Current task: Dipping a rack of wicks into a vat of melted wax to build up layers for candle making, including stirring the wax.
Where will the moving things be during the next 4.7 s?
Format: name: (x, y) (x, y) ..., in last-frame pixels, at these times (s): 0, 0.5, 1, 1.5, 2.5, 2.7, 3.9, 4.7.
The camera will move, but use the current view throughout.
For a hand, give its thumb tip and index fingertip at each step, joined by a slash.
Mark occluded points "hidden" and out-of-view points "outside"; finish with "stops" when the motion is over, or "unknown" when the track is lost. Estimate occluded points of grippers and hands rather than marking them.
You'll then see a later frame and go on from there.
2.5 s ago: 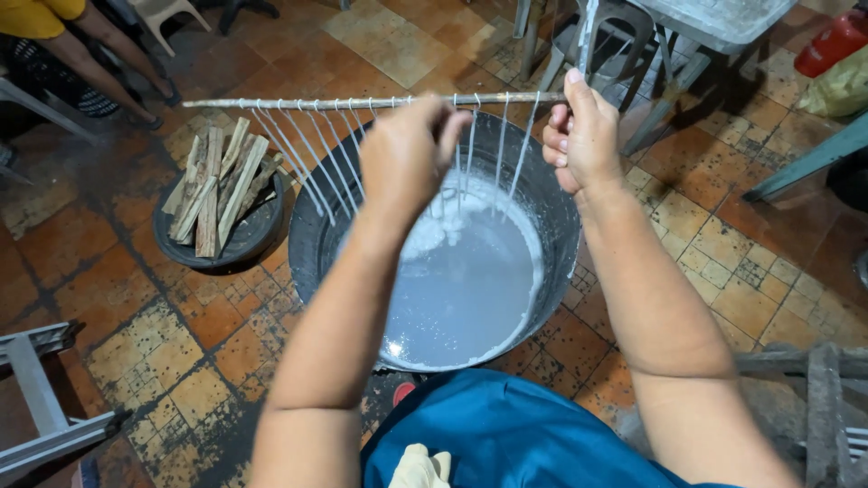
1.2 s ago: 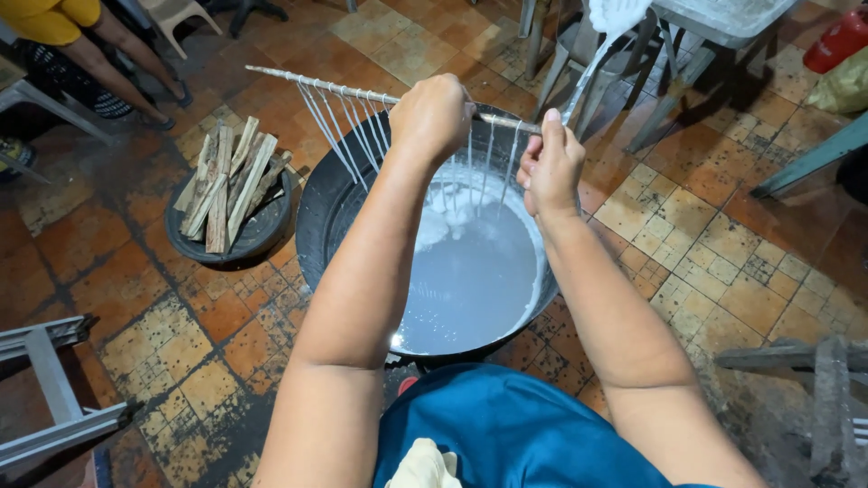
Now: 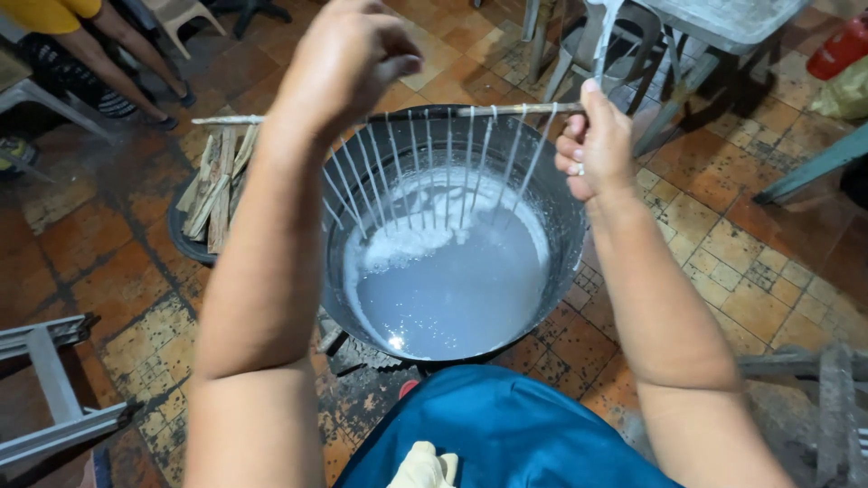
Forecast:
wooden rod with hanging wicks: (400, 127) (407, 134) (404, 132) (416, 124) (428, 118) (434, 119) (461, 128) (445, 143)
wax-coated metal ladle: (604, 41) (599, 23) (596, 21) (601, 10) (618, 18) (623, 22) (642, 31) (642, 51)
left hand: (422, 66)/(416, 62) (413, 117)/(406, 109) (416, 124)/(405, 118) (331, 55)/(323, 43) (294, 137)/(295, 134) (300, 138)/(295, 140) (327, 151)/(309, 135) (344, 143)/(338, 132)
right hand: (589, 83)/(581, 113) (599, 65)/(595, 111) (597, 63)/(594, 103) (601, 53)/(601, 86) (628, 35)/(632, 69) (632, 35)/(637, 79) (647, 61)/(652, 102) (651, 75)/(650, 121)

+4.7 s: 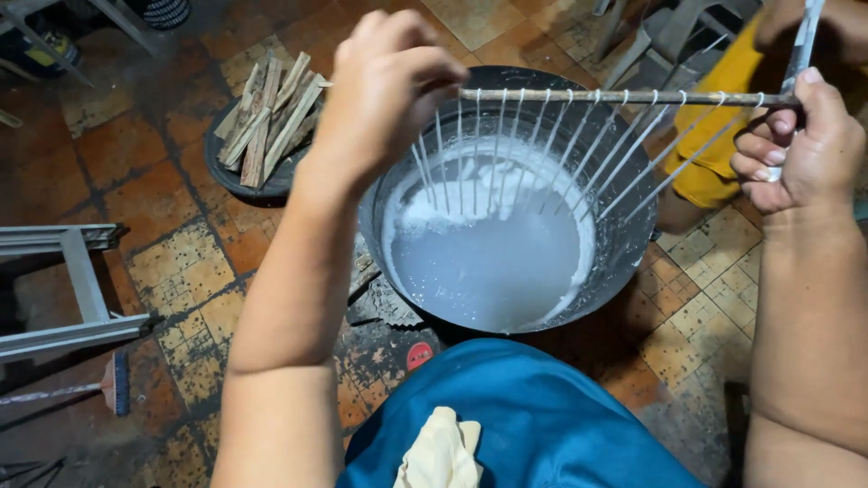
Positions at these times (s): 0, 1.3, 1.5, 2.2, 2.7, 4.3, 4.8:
wooden rod with hanging wicks: (559, 110) (488, 108) (504, 96) (486, 91) (472, 80) (486, 107) (473, 98)
wax-coated metal ladle: (806, 41) (681, 147) (602, 199) (560, 231) (562, 181) (499, 266) (519, 229)
left hand: (461, 91)/(458, 78) (441, 102)/(455, 94) (433, 94)/(439, 83) (419, 100)/(418, 85) (418, 88)/(415, 73) (422, 113)/(425, 104) (416, 106)/(415, 94)
right hand: (806, 71)/(789, 123) (696, 120)/(671, 128) (619, 213)/(617, 225) (582, 239)/(579, 241) (585, 186)/(563, 184) (517, 269)/(515, 271) (539, 229)/(535, 234)

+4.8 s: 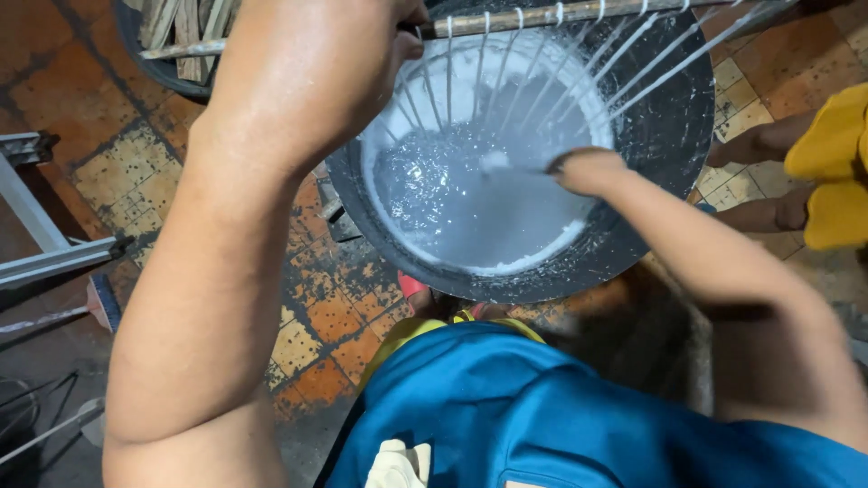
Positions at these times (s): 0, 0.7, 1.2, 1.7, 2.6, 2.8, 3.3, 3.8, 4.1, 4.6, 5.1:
wooden rod with hanging wicks: (488, 37) (494, 72) (480, 47) (518, 147) (478, 162) (477, 167) (482, 167) (500, 95) outside outside (507, 96)
wax-coated metal ladle: (526, 168) (430, 196) (519, 220) (587, 266) (594, 251) (597, 249) (600, 249) (629, 234) (641, 226) (648, 225) (670, 225)
left hand: (395, 49)/(392, 30) (408, 77)/(403, 68) (436, 59)/(432, 38) (475, 162)/(472, 156) (465, 171)/(463, 173) (465, 174)/(463, 176) (466, 178)/(465, 180) (467, 110)/(453, 111) outside outside (462, 109)/(458, 103)
right hand: (551, 171)/(545, 173) (454, 206)/(450, 202) (553, 257)/(549, 237) (631, 335)/(631, 316) (640, 315)/(639, 288) (642, 311)/(641, 283) (643, 315)/(645, 289) (669, 311)/(675, 285) (675, 309)/(683, 277) (682, 304)/(685, 275) (700, 304)/(703, 282)

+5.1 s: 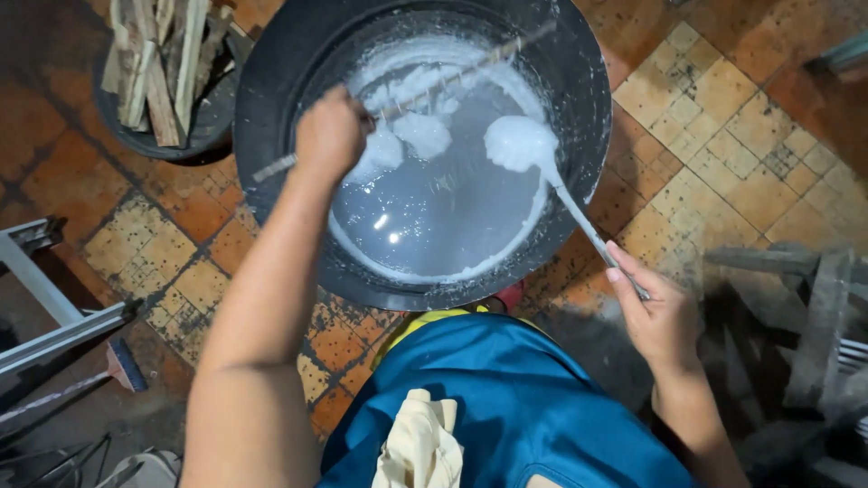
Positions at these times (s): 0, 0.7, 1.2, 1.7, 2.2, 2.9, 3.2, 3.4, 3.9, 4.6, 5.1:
wooden rod with hanging wicks: (407, 104) (429, 192) (436, 191) (378, 143) (333, 64) (340, 68) (322, 81) (315, 78) (313, 93) (325, 105) (356, 114)
wax-coated metal ladle: (567, 199) (572, 184) (575, 160) (582, 25) outside outside outside outside outside outside outside
left hand: (366, 125)/(363, 120) (417, 200)/(417, 200) (415, 200)/(415, 201) (348, 155)/(346, 148) (260, 75)/(255, 56) outside (481, 36)/(457, 23) (478, 38)/(462, 36) (442, 11)/outside (254, 126)/(239, 98) (268, 136)/(263, 117)
right hand: (610, 272)/(608, 249) (603, 260)/(609, 232) (604, 237)/(605, 208) (617, 127)/(603, 111) outside/(599, 13) outside/(639, 27) outside/(616, 35) outside/(613, 38) outside/(584, 41) outside/(624, 45) (632, 4)/outside

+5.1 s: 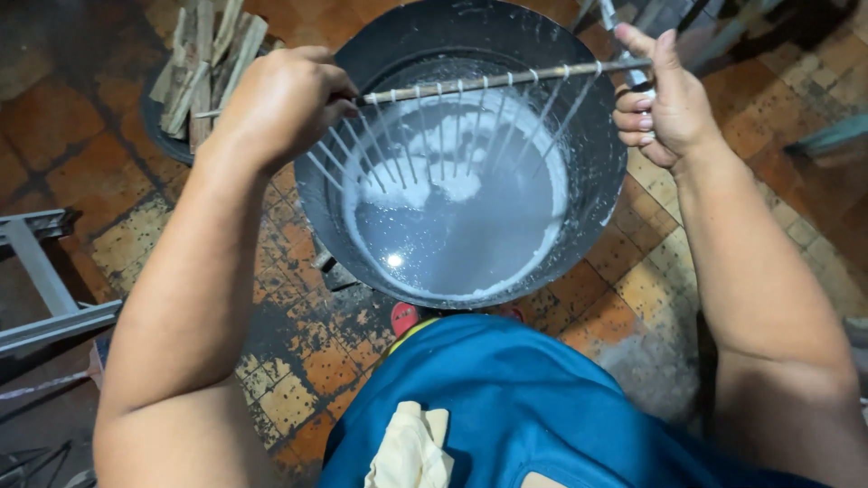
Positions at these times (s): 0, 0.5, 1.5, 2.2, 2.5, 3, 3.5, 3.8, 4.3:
wooden rod with hanging wicks: (431, 102) (401, 56) (373, 44) (390, 60) (377, 49) (391, 70) (393, 74) (466, 134) (459, 189)
wax-coated metal ladle: (617, 30) (543, 168) (529, 159) (464, 176) (507, 175) (442, 230) (492, 207) (517, 245) (523, 239)
left hand: (354, 111)/(352, 96) (319, 70)/(319, 56) (308, 65)/(305, 52) (327, 81)/(320, 70) (320, 65)/(313, 55) (333, 84)/(331, 74) (354, 87)/(351, 75) (409, 163)/(404, 158) (435, 206)/(430, 205)
right hand: (669, 32)/(620, 35) (574, 177)/(561, 176) (554, 170)/(551, 170) (486, 186)/(475, 181) (538, 179)/(520, 182) (474, 237)/(459, 238) (517, 214)/(507, 214) (555, 261)/(547, 262) (559, 265)/(549, 265)

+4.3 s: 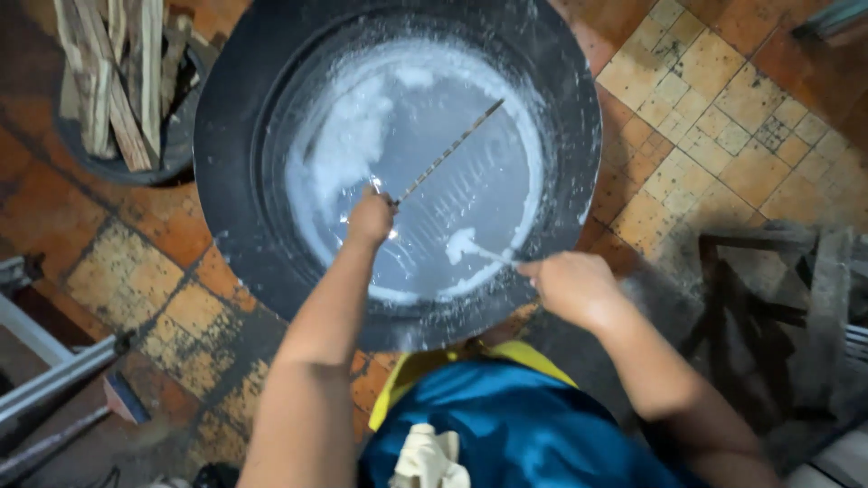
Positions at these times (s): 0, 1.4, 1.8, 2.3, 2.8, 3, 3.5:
wooden rod with hanging wicks: (418, 183) outside outside (308, 77) (402, 181) (404, 185) (375, 159)
wax-coated metal ladle: (491, 256) (498, 227) (509, 211) (527, 210) (538, 244) (534, 248) (552, 219)
left hand: (395, 209)/(389, 207) (177, 30)/(151, 26) outside (241, 107)/(243, 108) (377, 206)/(372, 200) (380, 209)/(377, 208) (353, 182)/(345, 181)
right hand: (535, 285)/(525, 280) (558, 269)/(540, 247) (563, 267)/(551, 237) (595, 267)/(581, 247) (602, 294)/(589, 276) (598, 296)/(588, 278) (604, 296)/(596, 269)

